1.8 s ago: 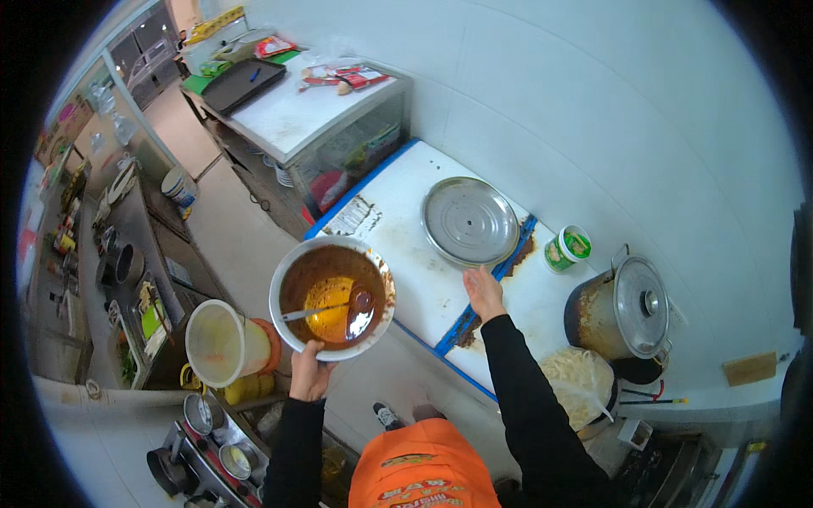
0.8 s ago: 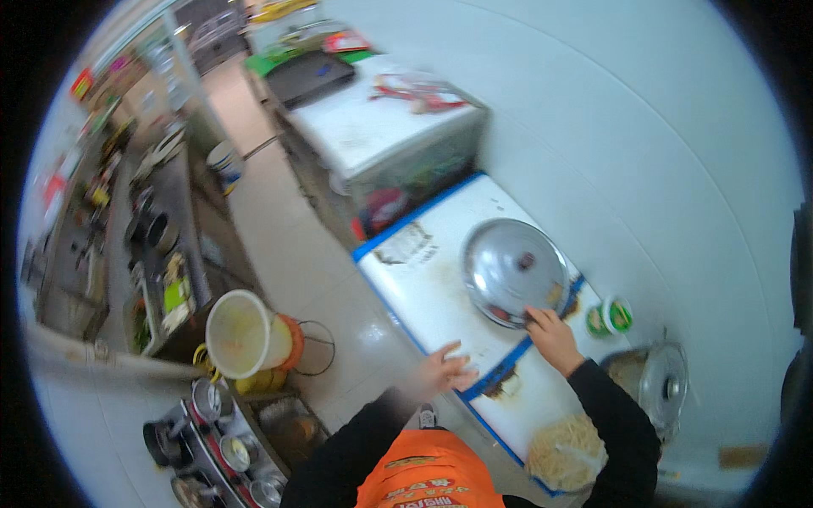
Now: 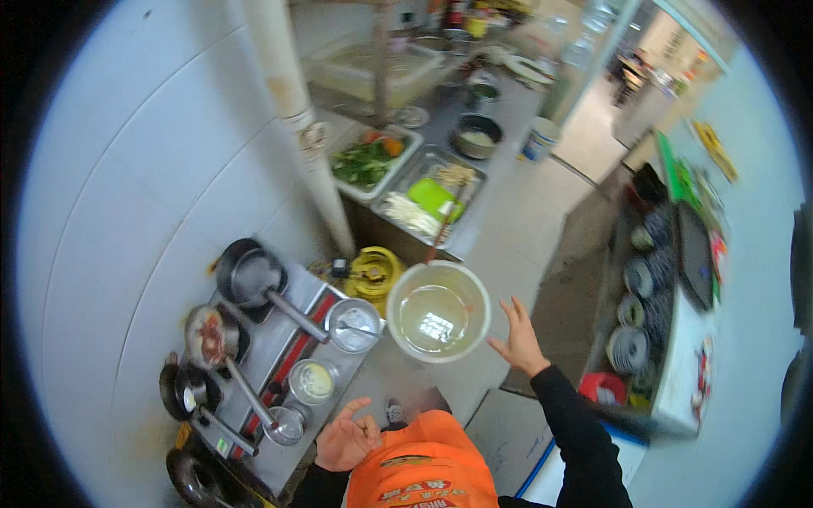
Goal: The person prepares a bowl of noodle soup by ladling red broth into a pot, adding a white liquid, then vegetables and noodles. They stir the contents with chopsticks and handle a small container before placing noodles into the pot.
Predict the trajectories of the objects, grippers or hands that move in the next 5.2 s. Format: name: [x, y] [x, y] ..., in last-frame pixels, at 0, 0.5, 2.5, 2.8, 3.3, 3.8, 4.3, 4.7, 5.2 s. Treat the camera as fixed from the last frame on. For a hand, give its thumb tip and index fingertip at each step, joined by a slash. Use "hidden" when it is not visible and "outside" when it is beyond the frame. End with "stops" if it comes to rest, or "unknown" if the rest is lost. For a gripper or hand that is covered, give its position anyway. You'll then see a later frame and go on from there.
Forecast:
bunch of leafy greens: [361, 163] [361, 163] [340, 188] [197, 321] [207, 347] stops
pair of long brown chopsticks: [446, 221] [446, 221] [446, 221] [446, 221] [446, 221] [446, 221] [446, 221] [446, 214] [282, 290]
left hand: [335, 419]/[367, 399] [292, 428]/[304, 388] [274, 453]/[281, 408] [273, 505]/[271, 463] outside/[257, 498] [197, 388]/[188, 380] [193, 369]/[187, 365] [201, 358]/[198, 359] [239, 436]/[248, 443]
right hand: [491, 341]/[504, 302] [364, 183]/[373, 154] [359, 203]/[346, 191] [222, 308]/[201, 305] [213, 328]/[196, 322] [303, 305]/[299, 301] [456, 240]/[450, 235] [446, 222]/[450, 222] [297, 275]/[299, 285]

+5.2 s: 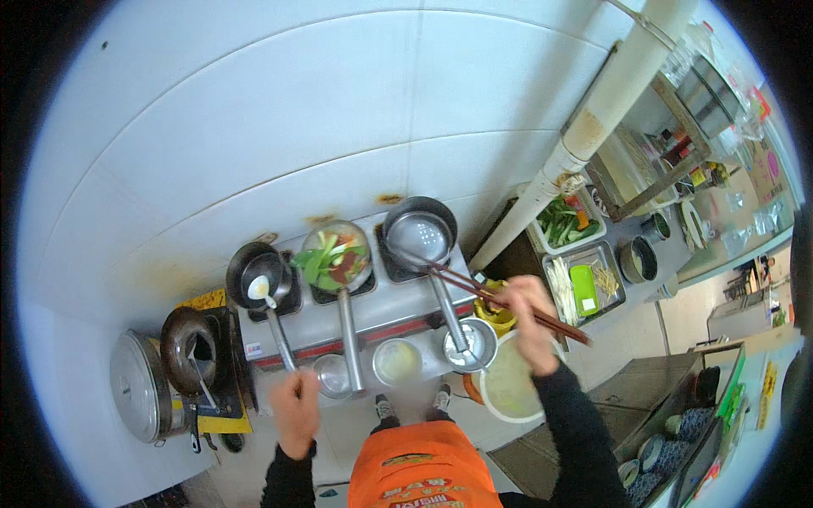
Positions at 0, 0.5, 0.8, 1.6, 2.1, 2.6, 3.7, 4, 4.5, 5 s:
pair of long brown chopsticks: [493, 298] [399, 275] [401, 274] [421, 250] [391, 252] [363, 250] [393, 235] [376, 251] [397, 267] [349, 274]
left hand: [314, 376]/[314, 386] [374, 397]/[368, 383] [364, 395]/[361, 387] [367, 351]/[372, 353] [368, 355]/[369, 357] [348, 365]/[365, 370] [371, 352]/[373, 346] [369, 362]/[366, 357] [365, 362]/[368, 360] [364, 362]/[371, 364]
right hand: [513, 296]/[503, 302] [407, 272]/[403, 274] [401, 272]/[403, 272] [408, 235]/[420, 245] [381, 237]/[392, 244] [349, 247]/[355, 248] [384, 237]/[389, 236] [363, 257]/[367, 253] [395, 274]/[395, 268] [346, 277]/[347, 273]

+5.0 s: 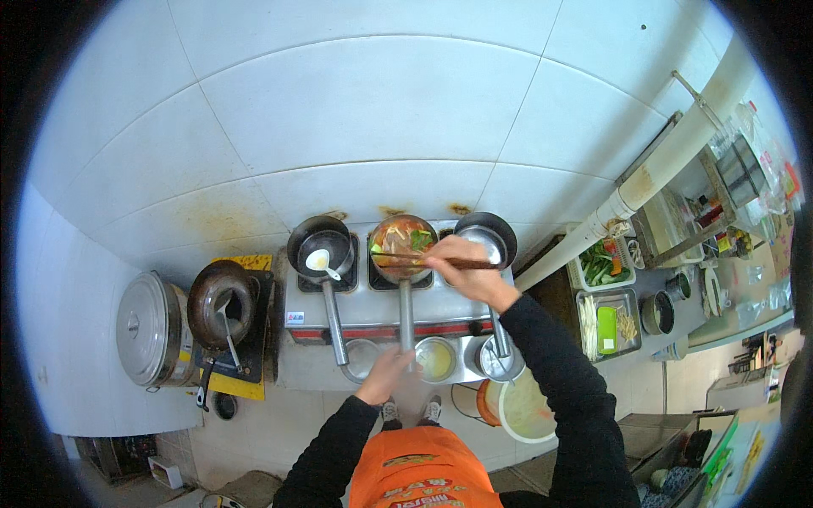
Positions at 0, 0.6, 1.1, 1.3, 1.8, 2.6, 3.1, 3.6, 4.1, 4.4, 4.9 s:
pair of long brown chopsticks: [436, 260] [470, 244] [481, 248] [478, 257] [469, 249] [503, 284] [517, 250] [167, 373] [103, 439] [100, 464] [77, 445]
left hand: [410, 351]/[415, 354] [411, 352]/[415, 356] [411, 354]/[414, 356] [413, 348]/[414, 350] [415, 346]/[415, 349] [413, 334]/[412, 339] [380, 385]/[389, 375] [222, 450]/[237, 438] [174, 483]/[179, 477] [164, 507]/[168, 501] [127, 501]/[130, 496]
right hand: [430, 263]/[431, 260] [470, 237]/[475, 241] [486, 238]/[486, 242] [481, 245]/[485, 253] [468, 240]/[471, 244] [517, 280]/[512, 284] [589, 261]/[577, 265] [168, 352]/[174, 368] [95, 426]/[103, 431] [100, 465]/[100, 463] [75, 446]/[78, 448]

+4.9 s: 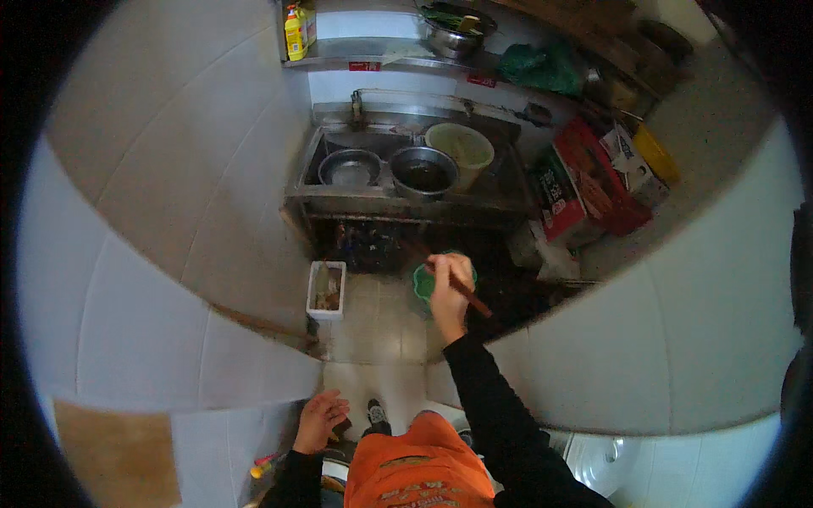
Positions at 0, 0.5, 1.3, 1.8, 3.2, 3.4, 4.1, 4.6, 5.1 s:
pair of long brown chopsticks: [447, 277] [452, 182] [486, 182] [503, 146] [452, 277] [402, 364] outside hidden hidden
clump of seaweed strips: hidden hidden [440, 156] [454, 114] [486, 192] [476, 297] outside hidden hidden
left hand: [326, 396]/[336, 393] [297, 304]/[302, 310] [338, 211]/[343, 222] [339, 195]/[345, 204] [457, 224]/[502, 225] [443, 265]/[488, 285] [439, 435]/[451, 435] outside/[496, 501] outside
right hand: [442, 261]/[432, 265] [458, 175]/[456, 182] [509, 186]/[503, 189] [533, 157]/[529, 159] [440, 364]/[440, 346] [346, 425]/[353, 412] unknown

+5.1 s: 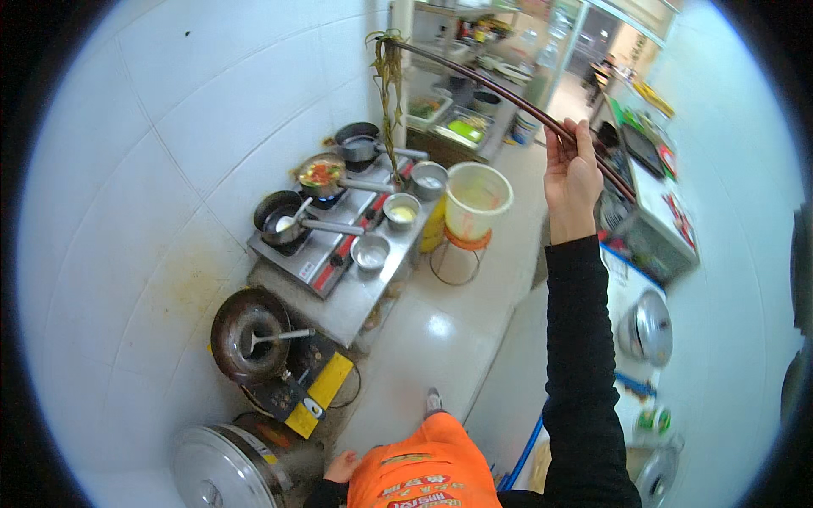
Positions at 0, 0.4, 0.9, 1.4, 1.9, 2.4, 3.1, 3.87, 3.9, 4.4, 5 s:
pair of long brown chopsticks: [523, 105] [411, 76] [367, 120] [348, 118] [363, 126] [366, 136] [346, 132] [351, 117] [350, 120] [355, 123] [355, 125]
clump of seaweed strips: [387, 79] [320, 86] [321, 150] [326, 147] [331, 141] hidden hidden hidden hidden hidden hidden
left hand: [362, 460]/[355, 454] [377, 431]/[371, 436] [398, 343]/[390, 344] [386, 216]/[377, 220] [380, 209]/[371, 212] [379, 205]/[375, 206] stops
right hand: [587, 127]/[570, 124] [440, 67]/[432, 73] [366, 113]/[367, 119] [345, 119]/[344, 121] [364, 130]/[360, 131] [365, 138]/[361, 139] [341, 131]/[343, 134] [350, 115]/[350, 118] [349, 118]/[348, 120] [355, 121]/[354, 123] [354, 127]/[353, 128]

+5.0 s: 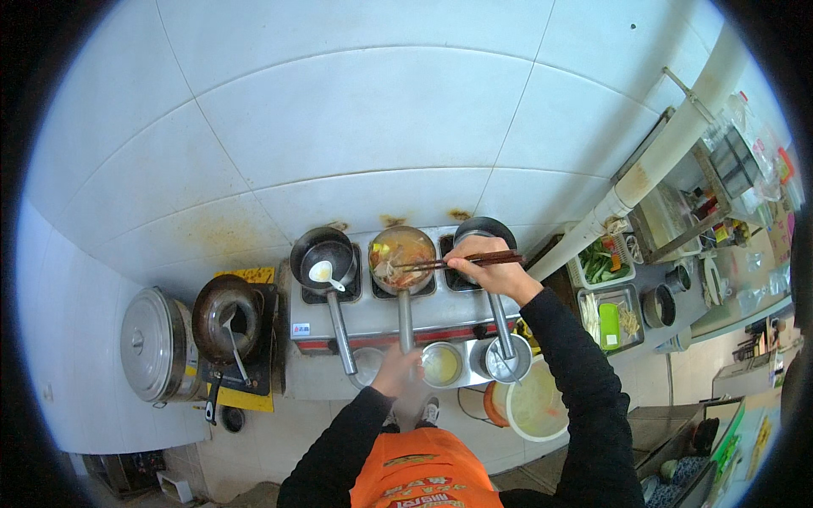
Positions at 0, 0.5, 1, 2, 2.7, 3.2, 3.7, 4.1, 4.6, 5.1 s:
pair of long brown chopsticks: [459, 262] [472, 268] [477, 258] [460, 250] [478, 266] [484, 242] [458, 260] [473, 262] [474, 257] [462, 257]
right hand: [452, 265]/[454, 261] [468, 274]/[468, 269] [480, 251]/[478, 255] [454, 247]/[458, 247] [501, 256]/[492, 261] [489, 233]/[487, 236] [454, 263]/[456, 260] [469, 265]/[470, 261] [476, 251]/[475, 254] [457, 253]/[463, 255]

